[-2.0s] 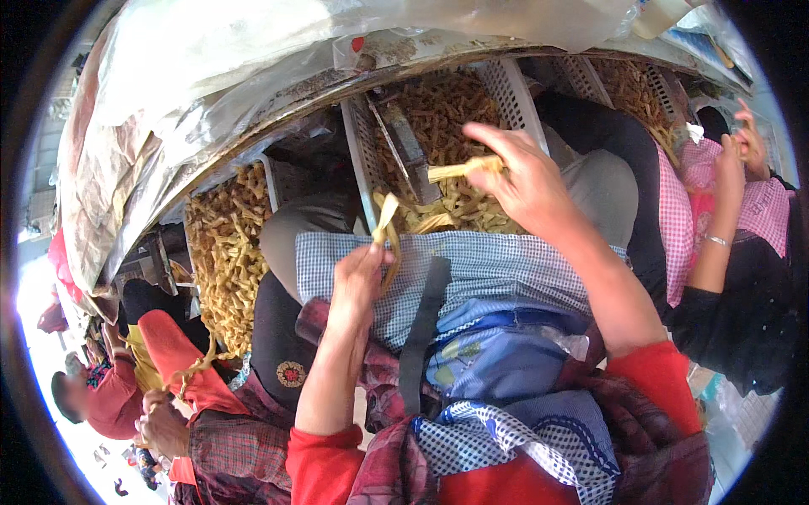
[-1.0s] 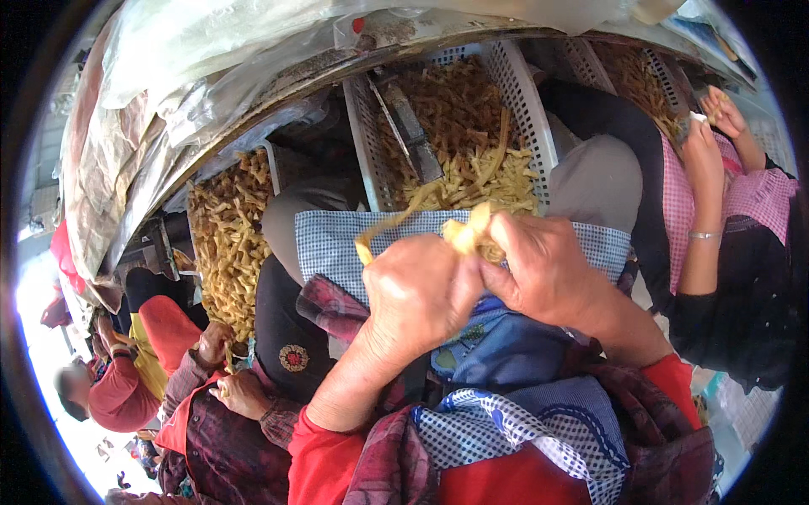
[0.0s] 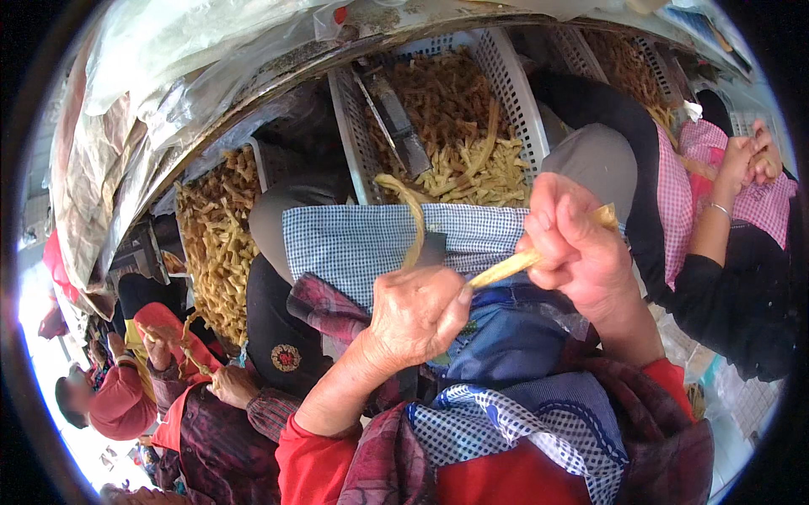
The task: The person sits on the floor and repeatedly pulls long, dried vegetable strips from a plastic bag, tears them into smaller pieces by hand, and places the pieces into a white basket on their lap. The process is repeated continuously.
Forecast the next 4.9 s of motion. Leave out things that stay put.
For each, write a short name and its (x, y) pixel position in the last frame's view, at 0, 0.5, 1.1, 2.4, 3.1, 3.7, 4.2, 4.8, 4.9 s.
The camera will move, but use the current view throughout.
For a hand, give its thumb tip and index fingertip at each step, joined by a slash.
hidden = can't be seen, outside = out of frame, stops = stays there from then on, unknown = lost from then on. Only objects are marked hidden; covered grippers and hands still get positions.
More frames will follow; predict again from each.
long yellow dried strip: (496, 273) (367, 110) (480, 269) (497, 241) (443, 243) (493, 320) (456, 207) (477, 251) (444, 179)
left hand: (474, 292)/(452, 299) (350, 133)/(354, 141) (475, 296)/(447, 294) (466, 263)/(464, 240) (433, 260)/(428, 262) (500, 301)/(515, 310) (437, 233)/(463, 252) (458, 272)/(455, 262) (401, 215)/(396, 214)
right hand: (576, 207)/(538, 238) (418, 72)/(409, 63) (505, 220)/(527, 194) (568, 191)/(540, 222) (455, 228)/(456, 164) (484, 356)/(446, 306) (479, 249)/(479, 234) (556, 178)/(542, 230) (501, 124)/(465, 140)

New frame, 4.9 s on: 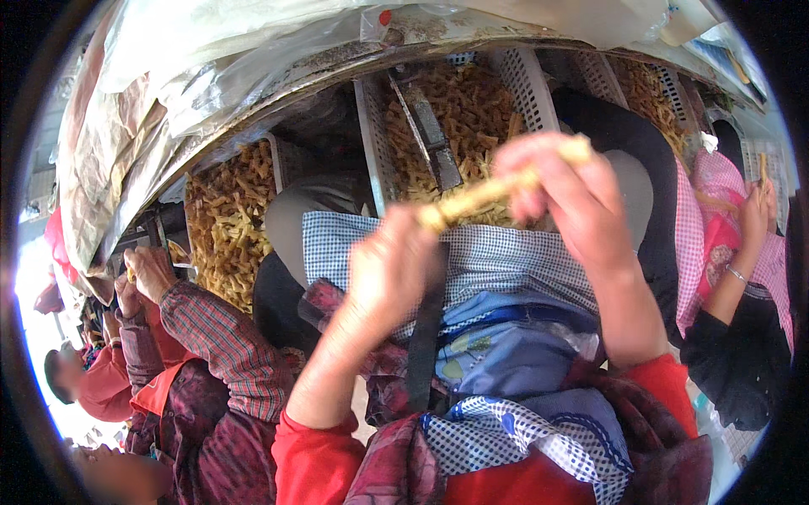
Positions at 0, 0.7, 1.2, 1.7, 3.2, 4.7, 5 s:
long yellow dried strip: (478, 196) (381, 269) (370, 267) (283, 273) (516, 339) (496, 299) (551, 312)
snack in clear plastic bag: hidden hidden outside (674, 95) (581, 485) hidden hidden
left hand: (428, 227)/(422, 226) (327, 260)/(345, 270) (305, 241)/(323, 252) (327, 305)/(349, 165) (514, 414)/(495, 371) (521, 310)/(502, 307) (494, 263)/(491, 270)
right hand: (543, 149)/(505, 160) (668, 53)/(665, 22) outside (644, 160)/(643, 50) (594, 465)/(562, 440) (529, 270)/(561, 232) (633, 439)/(529, 371)

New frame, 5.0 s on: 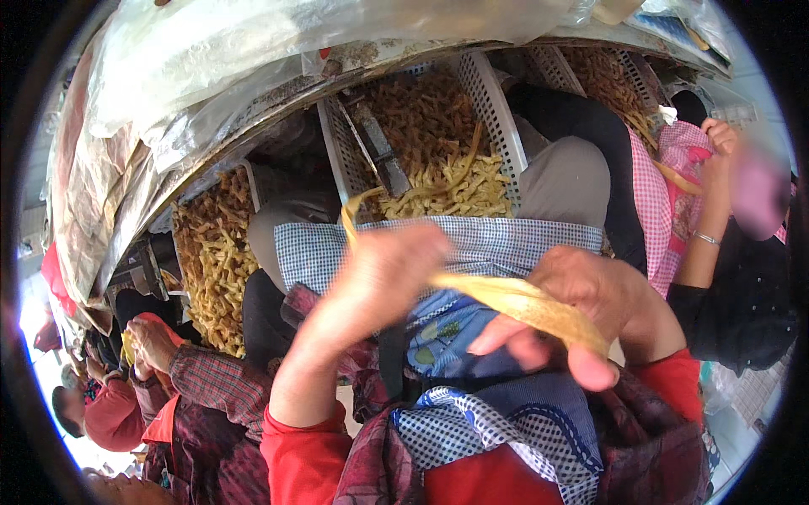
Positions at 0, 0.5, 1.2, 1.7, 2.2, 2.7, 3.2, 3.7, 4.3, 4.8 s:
long yellow dried strip: (493, 292) (436, 235) (438, 226) (365, 244) (482, 292) (440, 231) (461, 243) (348, 126) (488, 281) (462, 240)
left hand: (441, 255)/(442, 262) (449, 264)/(425, 248) (415, 257)/(415, 257) (352, 243)/(370, 256) (415, 226)/(404, 242) (441, 258)/(421, 239) (404, 269)/(403, 305) (327, 147)/(341, 158) (469, 290)/(437, 300) (465, 266)/(450, 247)
right hand: (589, 408)/(474, 347) (430, 265)/(423, 215) (491, 153)/(463, 165) (437, 182)/(453, 124) (558, 408)/(446, 349) (428, 247)/(425, 222) (560, 147)/(551, 184) (388, 90)/(387, 88) (501, 253)/(511, 212) (442, 262)/(433, 204)

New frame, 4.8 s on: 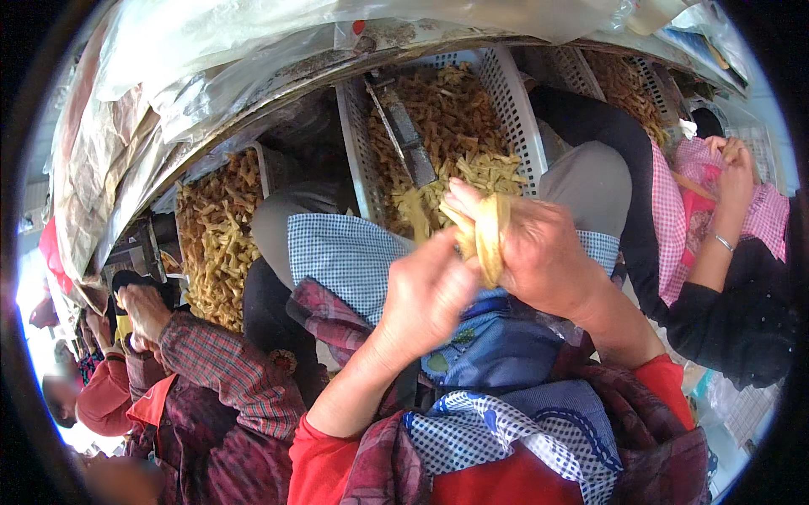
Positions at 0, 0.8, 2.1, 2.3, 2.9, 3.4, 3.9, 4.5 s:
long yellow dried strip: (487, 237) (429, 182) (488, 226) (450, 209) (382, 135) (459, 281) (571, 336) (446, 227)
left hand: (488, 264)/(471, 244) (398, 210)/(405, 224) (479, 249)/(470, 224) (422, 215)/(446, 239) (360, 163)/(369, 173) (463, 276)/(446, 276) (525, 337)/(517, 341) (417, 218)/(438, 248)
right hand: (463, 258)/(459, 197) (481, 120)/(462, 137) (469, 242)/(471, 210) (458, 249)/(465, 232) (451, 85)/(438, 94) (464, 276)/(458, 204) (578, 413)/(529, 363) (459, 228)/(463, 211)

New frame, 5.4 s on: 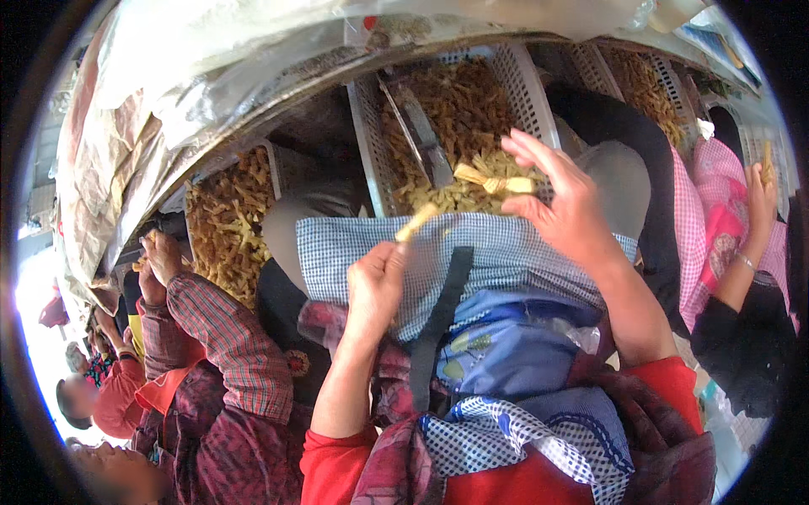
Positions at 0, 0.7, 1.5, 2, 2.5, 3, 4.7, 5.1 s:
long yellow dried strip: (415, 223) (503, 274) (487, 290) (508, 336) (531, 336) (494, 289) (503, 334) (514, 368)
left hand: (414, 246)/(419, 253) (475, 287)/(471, 286) (504, 340)/(490, 330) (486, 348)/(486, 336) (494, 343)/(530, 324) (479, 294)/(483, 277) (473, 336)/(477, 325) (496, 372)/(494, 366)
right hand: (498, 198)/(494, 156) (495, 292)/(499, 263) (494, 316)/(493, 296) (512, 336)/(513, 349) (522, 354)/(517, 336) (500, 297)/(508, 279) (519, 347)/(535, 334) (534, 368)/(548, 358)

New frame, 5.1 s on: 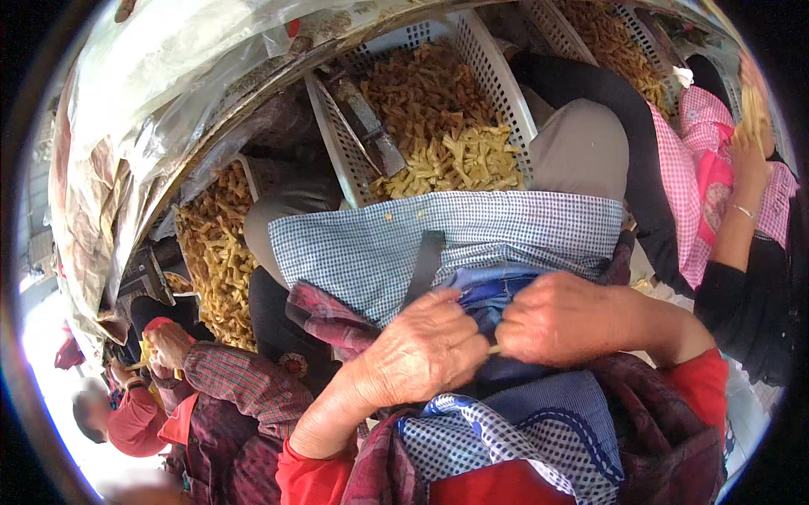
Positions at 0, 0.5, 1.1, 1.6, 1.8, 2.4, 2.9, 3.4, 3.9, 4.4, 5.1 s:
long yellow dried strip: (493, 350) (362, 136) hidden hidden hidden hidden hidden hidden hidden hidden hidden
long yellow dried strip: hidden hidden hidden outside (473, 88) (483, 271) (473, 244) (516, 285) (427, 243) (458, 238) (461, 233)
left hand: (475, 356)/(470, 350) (329, 145)/(329, 150) (324, 228)/(333, 218) (329, 232)/(339, 227) (395, 143)/(406, 132) (449, 157)/(445, 150) (318, 299)/(311, 295) (476, 297)/(491, 268) (413, 244)/(428, 232) (452, 251)/(438, 208) (450, 245)/(456, 241)
right hand: (515, 347)/(529, 335) (387, 114)/(389, 90) (425, 50)/(415, 38) (428, 11)/(449, 0) (521, 156)/(553, 163) (634, 286)/(648, 263) (664, 172)/(671, 161) (607, 341)/(555, 320) (481, 257)/(451, 241) (463, 256)/(464, 229) (466, 241)/(458, 218)

